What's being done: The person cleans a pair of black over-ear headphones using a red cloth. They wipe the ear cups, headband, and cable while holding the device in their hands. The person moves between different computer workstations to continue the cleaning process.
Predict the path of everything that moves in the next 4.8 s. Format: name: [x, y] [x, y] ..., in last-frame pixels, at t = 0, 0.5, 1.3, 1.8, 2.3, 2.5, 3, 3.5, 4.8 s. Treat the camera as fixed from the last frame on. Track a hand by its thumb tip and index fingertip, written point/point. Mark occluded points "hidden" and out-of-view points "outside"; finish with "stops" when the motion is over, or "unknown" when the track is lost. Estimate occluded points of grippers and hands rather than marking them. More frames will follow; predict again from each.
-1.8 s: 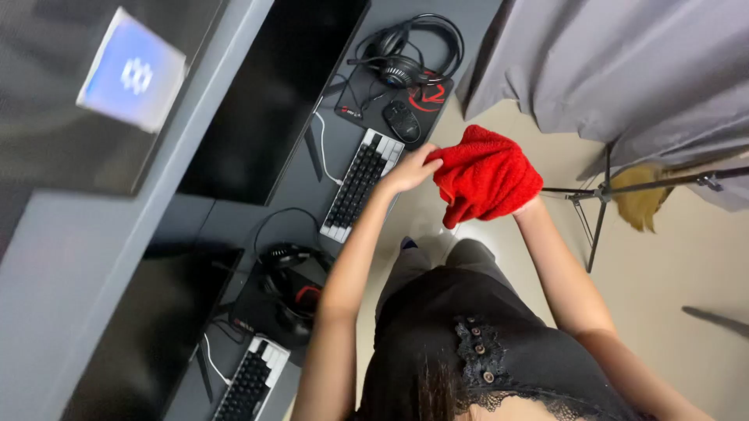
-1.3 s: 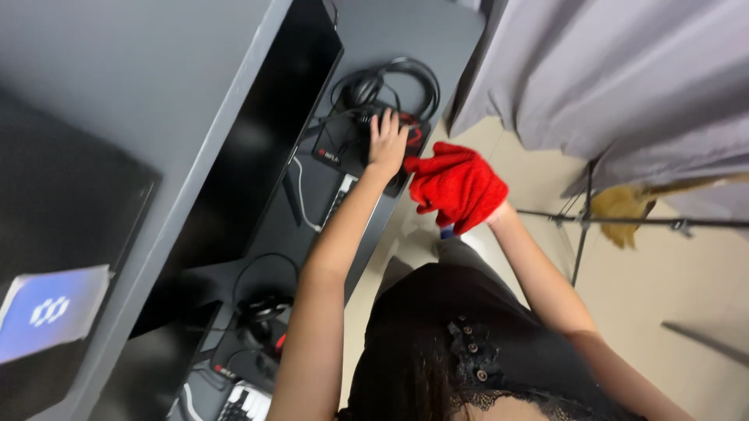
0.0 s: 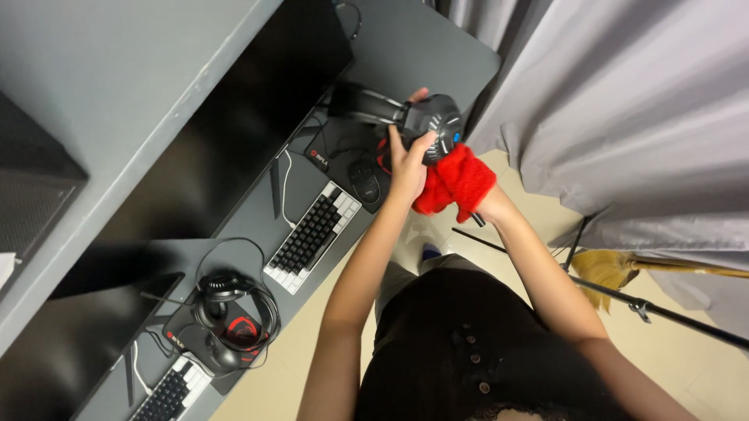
red cloth: [456, 181] [443, 203] [457, 132] [461, 164] [445, 189] [456, 174] [486, 175] [495, 169] [467, 187]
black over-ear headphones: [410, 120] [395, 119] [396, 104] [405, 116] [408, 113] [423, 130] [436, 189] [443, 135] [407, 158]
left hand: [434, 135]/[411, 97] [379, 122]/[375, 96] [410, 126]/[417, 106] [429, 152]/[434, 129] [404, 144]/[425, 146] [439, 165]/[439, 176] [425, 191]/[427, 194] [398, 166]/[386, 155] [367, 135]/[410, 133]
right hand: [445, 166]/[442, 165] [431, 197]/[428, 185] [433, 167]/[451, 115] [462, 148]/[443, 131] [422, 193]/[423, 161] [439, 175]/[437, 152] [458, 162]/[451, 148] [495, 131]/[480, 131] [420, 186]/[435, 139]

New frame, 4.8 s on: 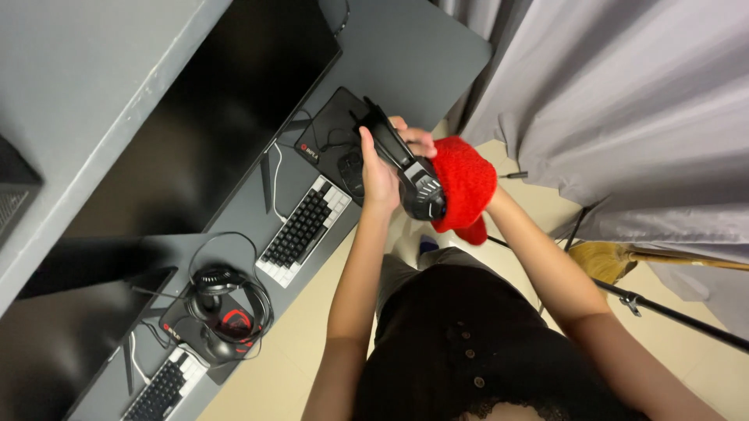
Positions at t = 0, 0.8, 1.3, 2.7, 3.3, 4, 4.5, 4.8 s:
red cloth: [463, 184] [448, 202] [458, 206] [481, 213] [478, 172] [487, 186] [438, 133] [438, 178]
black over-ear headphones: [404, 164] [452, 162] [434, 149] [429, 185] [373, 159] [363, 144] [475, 154] [462, 151]
left hand: [359, 129]/[404, 127] [422, 190]/[406, 174] [397, 168]/[390, 149] [385, 181]/[409, 177] [347, 178]/[367, 167] [342, 175]/[347, 159] [433, 191]/[406, 168] [415, 176]/[395, 159]
right hand: [415, 183]/[430, 135] [420, 187]/[412, 171] [425, 238]/[402, 174] [442, 242]/[443, 172] [497, 151]/[481, 142] [444, 197]/[434, 186] [422, 163]/[418, 164] [417, 185]/[411, 170]

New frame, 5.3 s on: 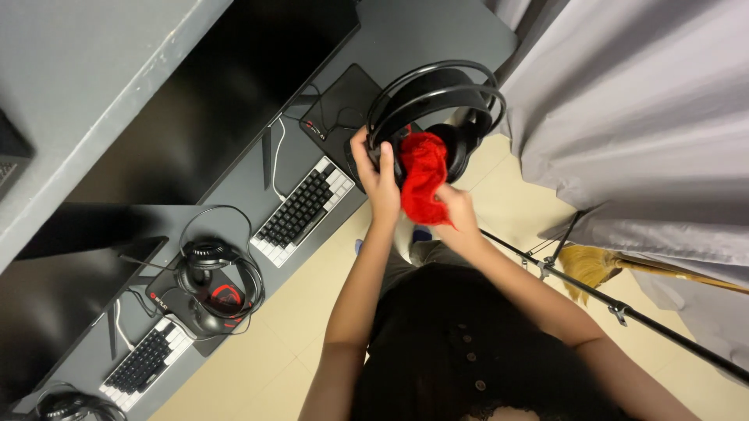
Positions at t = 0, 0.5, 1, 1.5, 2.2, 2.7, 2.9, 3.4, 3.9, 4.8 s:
red cloth: [425, 178] [487, 169] [416, 139] [473, 144] [456, 147] [445, 149] [440, 156] [435, 140] [454, 153] [441, 152]
black over-ear headphones: [435, 123] [436, 123] [430, 208] [440, 143] [423, 151] [424, 172] [428, 174] [437, 173] [449, 177] [439, 178]
left hand: [388, 144]/[375, 129] [410, 155]/[390, 138] [438, 186]/[418, 158] [434, 175]/[421, 156] [431, 178]/[416, 155] [432, 193]/[417, 166] [427, 199]/[412, 175] [434, 200]/[426, 185] [457, 207]/[441, 173] [448, 199]/[439, 183]
right hand: [424, 210]/[424, 197] [468, 177]/[460, 154] [420, 159]/[420, 150] [477, 133]/[454, 130] [449, 183]/[441, 170] [433, 179]/[427, 175] [431, 186]/[428, 186] [433, 157]/[434, 163] [434, 171]/[428, 157] [451, 162]/[441, 156]

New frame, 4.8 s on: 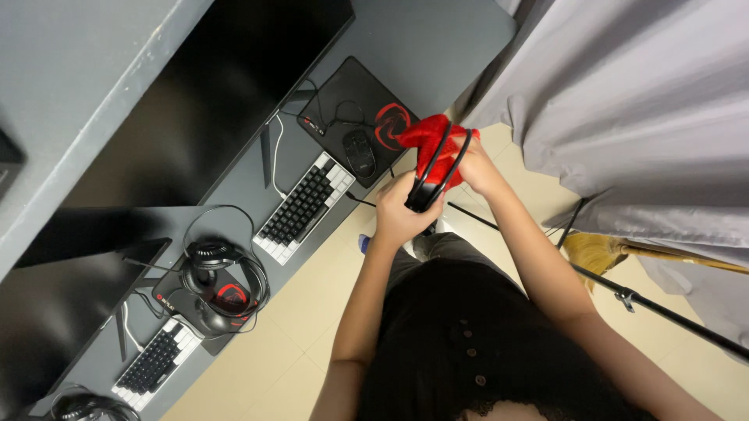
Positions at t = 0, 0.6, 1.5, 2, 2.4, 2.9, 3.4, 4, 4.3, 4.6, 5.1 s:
red cloth: [438, 146] [439, 134] [462, 197] [494, 154] [452, 136] [455, 160] [479, 132] [501, 147] [486, 153] [461, 155] [457, 203]
black over-ear headphones: [435, 173] [443, 167] [444, 159] [454, 157] [458, 161] [403, 124] [425, 119] [388, 104] [392, 84] outside outside
left hand: [443, 195]/[432, 180] [447, 192]/[433, 167] [448, 181]/[426, 130] [443, 198]/[436, 172] [447, 206]/[443, 182] [404, 119]/[390, 105] [436, 139]/[429, 119] [423, 104]/[407, 92] [409, 78]/[394, 70] [423, 137]/[424, 120] [441, 201]/[433, 194]
right hand: [449, 156]/[438, 150] [456, 138]/[443, 137] [469, 174]/[444, 172] [522, 117]/[501, 120] [492, 111]/[481, 116] [429, 165]/[423, 137] [503, 111]/[481, 106] [536, 123]/[512, 112] [515, 123]/[482, 116] [487, 132]/[455, 130] [463, 180]/[441, 187]

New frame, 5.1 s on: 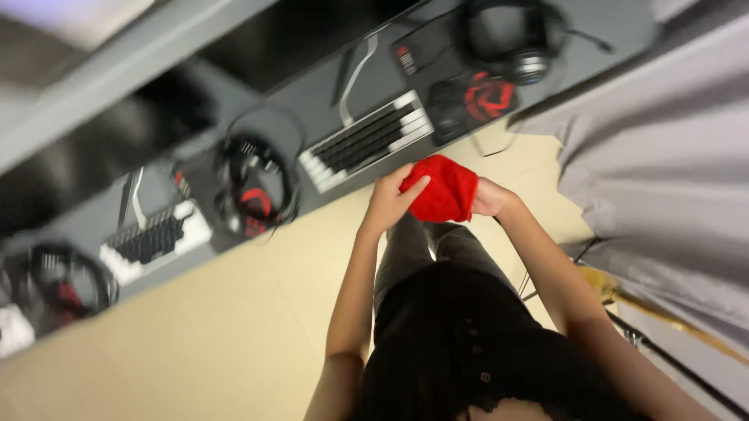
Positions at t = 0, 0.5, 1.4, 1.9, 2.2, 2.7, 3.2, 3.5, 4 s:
red cloth: [441, 189] [423, 182] [372, 155] [339, 146] [345, 183] [348, 171] [341, 180] [326, 189] [342, 187]
black over-ear headphones: [255, 181] [255, 181] [254, 167] [64, 249] [39, 253] hidden hidden hidden outside
left hand: [426, 178]/[420, 172] [364, 149]/[364, 142] [307, 136]/[334, 124] [302, 138]/[332, 118] [225, 144]/[253, 110] [227, 150]/[275, 102] [194, 190]/[207, 131] [237, 203]/[249, 153] [205, 217]/[213, 174]
right hand: [450, 173]/[429, 178] [414, 171]/[397, 155] [369, 186]/[367, 159] [314, 157]/[326, 112] [313, 183]/[307, 148] [322, 176]/[305, 141] [308, 204]/[293, 156] [288, 211]/[263, 161] [313, 195]/[297, 163]

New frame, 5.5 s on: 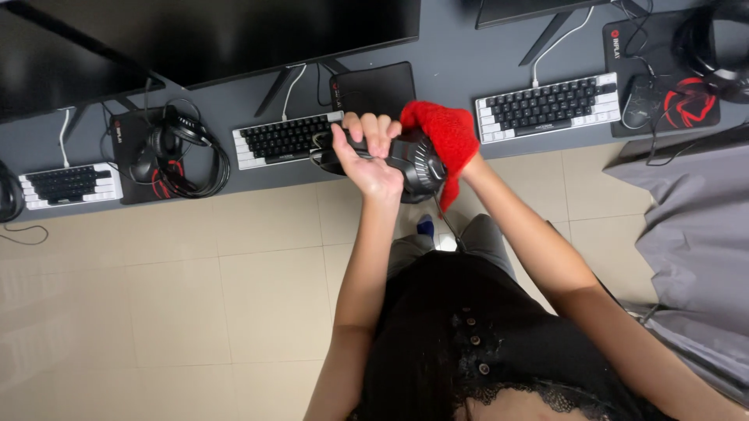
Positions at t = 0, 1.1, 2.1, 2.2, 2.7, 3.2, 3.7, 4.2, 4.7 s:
red cloth: [446, 137] [458, 118] [444, 173] [440, 178] [427, 153] [459, 149] [478, 129] [411, 153] [414, 146]
black over-ear headphones: [392, 161] [400, 138] [454, 116] [453, 128] [398, 92] [402, 122] [400, 125] [409, 97] [420, 93]
left hand: [333, 122]/[358, 139] [364, 88]/[377, 120] [451, 166]/[429, 151] [448, 168]/[429, 158] [358, 108]/[358, 92] [369, 136]/[384, 125] [363, 145]/[376, 140] [373, 135]/[367, 119] [378, 130]/[363, 111]
right hand: [411, 144]/[406, 119] [440, 152]/[436, 118] [424, 147]/[409, 134] [413, 158]/[396, 147] [408, 187]/[404, 159] [452, 137]/[447, 127] [501, 108]/[476, 100] [402, 185]/[395, 167] [393, 171]/[388, 159]

